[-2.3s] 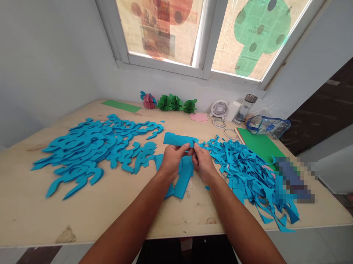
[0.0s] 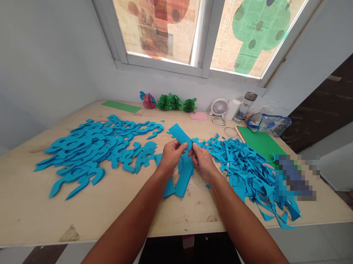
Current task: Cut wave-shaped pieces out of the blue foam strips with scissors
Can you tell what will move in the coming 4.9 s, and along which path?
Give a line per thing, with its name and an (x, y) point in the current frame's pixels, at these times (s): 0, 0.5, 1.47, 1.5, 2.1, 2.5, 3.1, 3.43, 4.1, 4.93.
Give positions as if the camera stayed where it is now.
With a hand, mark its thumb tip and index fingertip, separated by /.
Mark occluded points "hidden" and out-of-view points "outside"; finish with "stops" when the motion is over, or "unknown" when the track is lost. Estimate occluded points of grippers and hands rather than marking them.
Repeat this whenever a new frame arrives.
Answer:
blue foam strip: (181, 136) (183, 137) (185, 137) (185, 137) (187, 138) stops

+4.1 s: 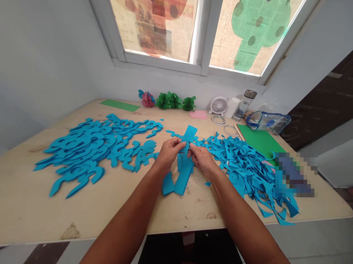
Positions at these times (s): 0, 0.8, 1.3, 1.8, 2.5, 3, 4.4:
right hand: (188, 142)/(189, 157) (190, 140)/(189, 155) (191, 141)/(192, 156) (191, 140)/(197, 156) (191, 140)/(197, 155) (190, 142)/(194, 156) (190, 141)/(194, 156)

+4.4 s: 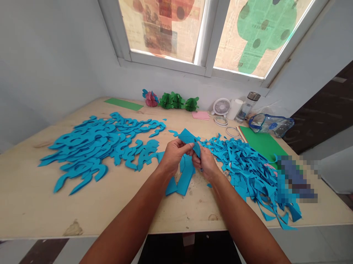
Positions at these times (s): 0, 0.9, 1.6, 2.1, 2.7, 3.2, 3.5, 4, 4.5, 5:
blue foam strip: (191, 142) (190, 142) (190, 142) (190, 142) (191, 144) (190, 147) stops
left hand: (196, 144)/(190, 150) (195, 145)/(191, 149) (194, 146)/(191, 149) (195, 144)/(191, 146) (195, 144)/(193, 147) (192, 142)/(183, 148) (192, 143)/(183, 148) (192, 143)/(183, 149) (194, 144)/(188, 147) (195, 144)/(186, 149)

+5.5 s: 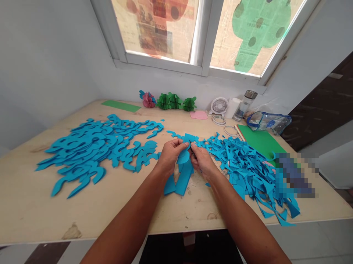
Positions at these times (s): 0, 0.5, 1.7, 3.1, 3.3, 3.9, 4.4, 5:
small dark scissors: (192, 151) (192, 150) (192, 151) (192, 150) (192, 150) (192, 150) (192, 150) (197, 147)

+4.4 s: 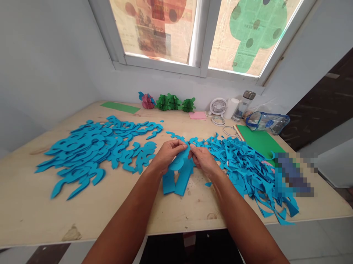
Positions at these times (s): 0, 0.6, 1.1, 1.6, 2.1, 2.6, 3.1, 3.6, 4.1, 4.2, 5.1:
blue foam strip: (183, 155) (184, 152) (185, 151) (184, 150) (185, 150) (185, 150) (186, 149) (187, 149) (188, 149) (188, 149) (185, 146)
left hand: (190, 146)/(186, 150) (189, 141)/(186, 144) (188, 142)/(184, 146) (187, 143)/(183, 145) (188, 143)/(184, 145) (188, 143)/(184, 146) (187, 142)/(183, 144) (188, 141)/(184, 146) (189, 140)/(185, 145) (188, 140)/(185, 145) (186, 139)/(181, 144)
right hand: (189, 143)/(190, 158) (186, 147)/(191, 150) (194, 140)/(190, 150) (190, 142)/(189, 152) (190, 142)/(191, 153) (190, 142)/(192, 153) (190, 141)/(192, 153) (190, 142)/(195, 154) (191, 141)/(196, 154) (191, 141)/(196, 154) (184, 150)/(191, 151)

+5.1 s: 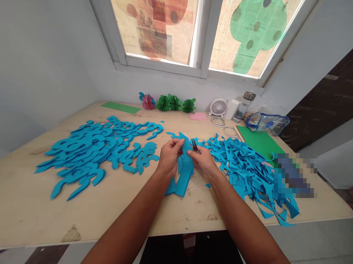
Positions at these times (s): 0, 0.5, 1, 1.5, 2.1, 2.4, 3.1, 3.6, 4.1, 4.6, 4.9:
blue foam strip: (185, 147) (191, 143) (182, 138) stops
small dark scissors: (195, 148) (203, 145) (198, 150) (193, 152) stops
right hand: (184, 151)/(191, 152) (193, 146)/(198, 147) (197, 139)/(192, 150) (191, 142)/(188, 154) stops

